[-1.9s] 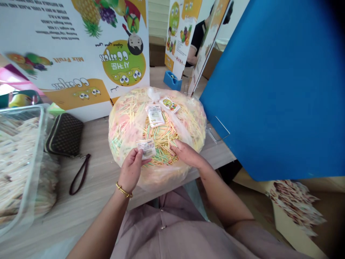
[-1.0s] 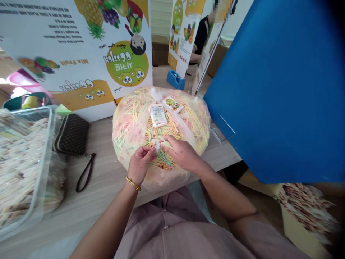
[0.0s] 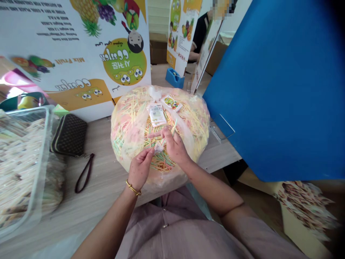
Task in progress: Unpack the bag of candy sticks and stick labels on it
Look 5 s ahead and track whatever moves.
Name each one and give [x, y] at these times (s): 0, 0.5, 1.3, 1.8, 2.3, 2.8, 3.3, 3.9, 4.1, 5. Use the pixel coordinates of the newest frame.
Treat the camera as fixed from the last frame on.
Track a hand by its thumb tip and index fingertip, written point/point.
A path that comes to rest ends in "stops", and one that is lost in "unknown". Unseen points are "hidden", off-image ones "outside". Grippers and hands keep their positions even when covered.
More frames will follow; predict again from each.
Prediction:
small clear printed packet: [159, 146] [157, 147] [156, 147] [156, 148] [196, 106] [156, 116] [135, 115] stops
small clear printed packet: [157, 115] [157, 115] [157, 115] [157, 115] [157, 115] [157, 115] [157, 115] [157, 115] [157, 115] [144, 149]
bunch of pastel candy sticks: [174, 129] [166, 133] hidden hidden hidden hidden hidden hidden hidden hidden
left hand: [155, 149]/[158, 149] [153, 147]/[156, 147] [153, 146]/[154, 148] [157, 150]/[158, 147] [142, 158]/[145, 150] [133, 159]/[132, 150] [134, 164]/[135, 154] [149, 175]/[153, 173] [150, 170]/[153, 169] [137, 146]/[144, 143]
right hand: [166, 125]/[160, 139] [156, 134]/[149, 141] [164, 124]/[159, 123] [156, 138]/[157, 139] [198, 102]/[195, 102] [158, 107]/[157, 108] [134, 107]/[133, 104] [166, 138]/[168, 142] [164, 117]/[165, 121] [152, 146]/[158, 151]

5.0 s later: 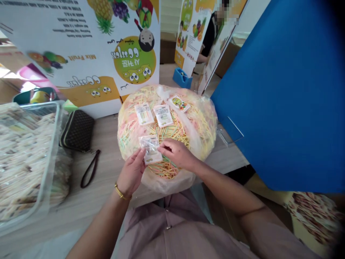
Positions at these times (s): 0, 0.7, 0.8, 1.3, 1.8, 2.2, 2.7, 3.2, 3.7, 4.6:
small clear printed packet: [151, 149] [152, 155] [153, 155] [155, 146] [152, 150] [157, 152] [154, 151] [155, 160] [160, 155] [143, 157]
left hand: [144, 145]/[151, 142] [152, 153]/[153, 154] [152, 153]/[153, 154] [156, 153]/[155, 153] [153, 152]/[153, 152] [155, 154]/[157, 153] [153, 153]/[153, 155] [162, 161]/[156, 147] [158, 152]/[161, 150] [142, 155]/[141, 157]
right hand: [159, 146]/[164, 152] [156, 152]/[160, 151] [156, 150]/[159, 149] [162, 140]/[164, 143] [156, 154]/[160, 153] [160, 149]/[166, 151] [157, 159]/[157, 154] [164, 154]/[165, 156] [162, 150]/[168, 152] [178, 161]/[180, 164]

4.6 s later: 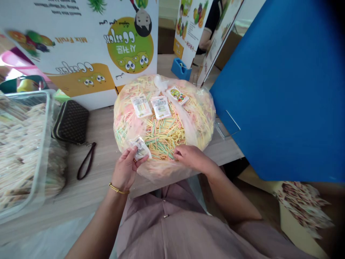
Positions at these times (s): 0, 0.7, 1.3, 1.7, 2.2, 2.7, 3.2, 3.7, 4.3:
small clear printed packet: [141, 149] [144, 148] [158, 141] [158, 140] [157, 138] [160, 139] [161, 141] [161, 139] [156, 141]
bunch of pastel candy sticks: hidden [170, 146] [185, 132] [178, 124] [170, 136] [171, 131] [170, 130] [166, 132] hidden
left hand: [139, 147]/[138, 149] [141, 148]/[144, 147] [156, 140]/[158, 141] [156, 139]/[156, 143] [158, 141]/[156, 143] [157, 141]/[160, 141] [159, 143]/[161, 142] [159, 140]/[161, 140] [153, 140]/[155, 139]
right hand: [175, 153]/[178, 156] [168, 148]/[167, 148] [181, 129]/[178, 129] [168, 128]/[170, 129] [164, 137]/[164, 132] [163, 131]/[168, 136] [172, 113]/[168, 133] [163, 120]/[153, 132] [172, 129]/[170, 121]

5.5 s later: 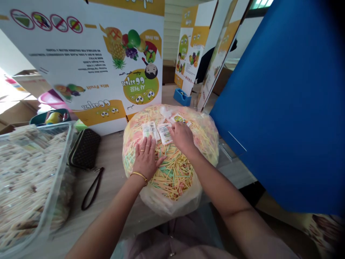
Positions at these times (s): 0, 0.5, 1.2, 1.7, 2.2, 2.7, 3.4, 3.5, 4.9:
small clear printed packet: [165, 133] [168, 133] [152, 167] [154, 165] [144, 163] [154, 166] [162, 165] [164, 164] [165, 165]
bunch of pastel candy sticks: hidden hidden hidden hidden hidden [176, 157] [187, 147] [181, 152] [173, 161]
left hand: [163, 155]/[155, 140] [164, 153]/[157, 140] [151, 168]/[151, 165] [154, 167]/[153, 167] [141, 164]/[142, 164] [152, 166]/[154, 166] [160, 165]/[162, 165] [161, 165]/[164, 164] [164, 168]/[167, 166]
right hand: [168, 127]/[170, 130] [177, 131]/[176, 135] [183, 158]/[175, 153] [181, 156]/[176, 155] [171, 167]/[167, 165] [174, 158]/[173, 159] [181, 149]/[181, 149] [172, 156]/[172, 155] [171, 165]/[169, 159]

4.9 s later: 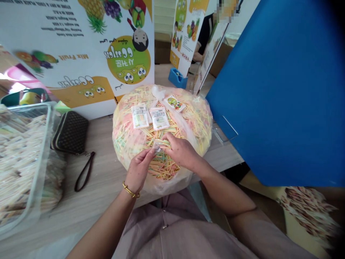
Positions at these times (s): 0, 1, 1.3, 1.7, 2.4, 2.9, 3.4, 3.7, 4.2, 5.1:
small clear printed packet: [156, 147] [159, 147] [158, 146] [157, 150] [158, 147] [160, 149] [156, 150] [141, 127] [141, 116] [141, 116]
bunch of pastel candy sticks: [164, 144] [166, 135] [163, 138] hidden hidden hidden hidden hidden hidden hidden
left hand: [155, 150]/[159, 149] [156, 148]/[159, 147] [156, 148]/[158, 148] [155, 148]/[157, 148] [159, 151]/[161, 150] [160, 153]/[162, 149] [161, 153]/[161, 149] [135, 143]/[130, 130] [156, 137]/[148, 123] [150, 136]/[149, 126]
right hand: [162, 147]/[161, 141] [165, 121]/[158, 141] [158, 127]/[150, 136] [154, 136]/[145, 140] [160, 135]/[160, 143] [160, 141]/[161, 143] [162, 144]/[161, 140] [142, 124]/[145, 124] [166, 120]/[171, 119] [165, 124]/[166, 132]

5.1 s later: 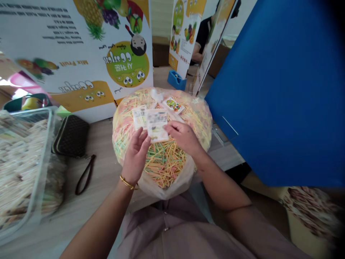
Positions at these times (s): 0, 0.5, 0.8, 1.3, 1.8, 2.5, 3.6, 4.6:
small clear printed packet: [157, 124] [125, 147] [138, 148] [141, 149] [155, 150] [157, 150] [160, 152] hidden
bunch of pastel candy sticks: hidden hidden hidden [171, 143] [174, 137] [166, 150] [168, 142] hidden
left hand: [149, 139]/[148, 129] [127, 148]/[127, 146] [139, 150]/[141, 147] [142, 149]/[143, 149] [154, 153]/[155, 152] [159, 155]/[157, 156] [158, 155]/[161, 155] [149, 151]/[147, 143]
right hand: [164, 127]/[165, 135] [152, 165]/[150, 163] [152, 167]/[150, 165] [168, 145]/[165, 147] [166, 139]/[168, 141] [162, 153]/[162, 145] [157, 135]/[150, 146] unknown

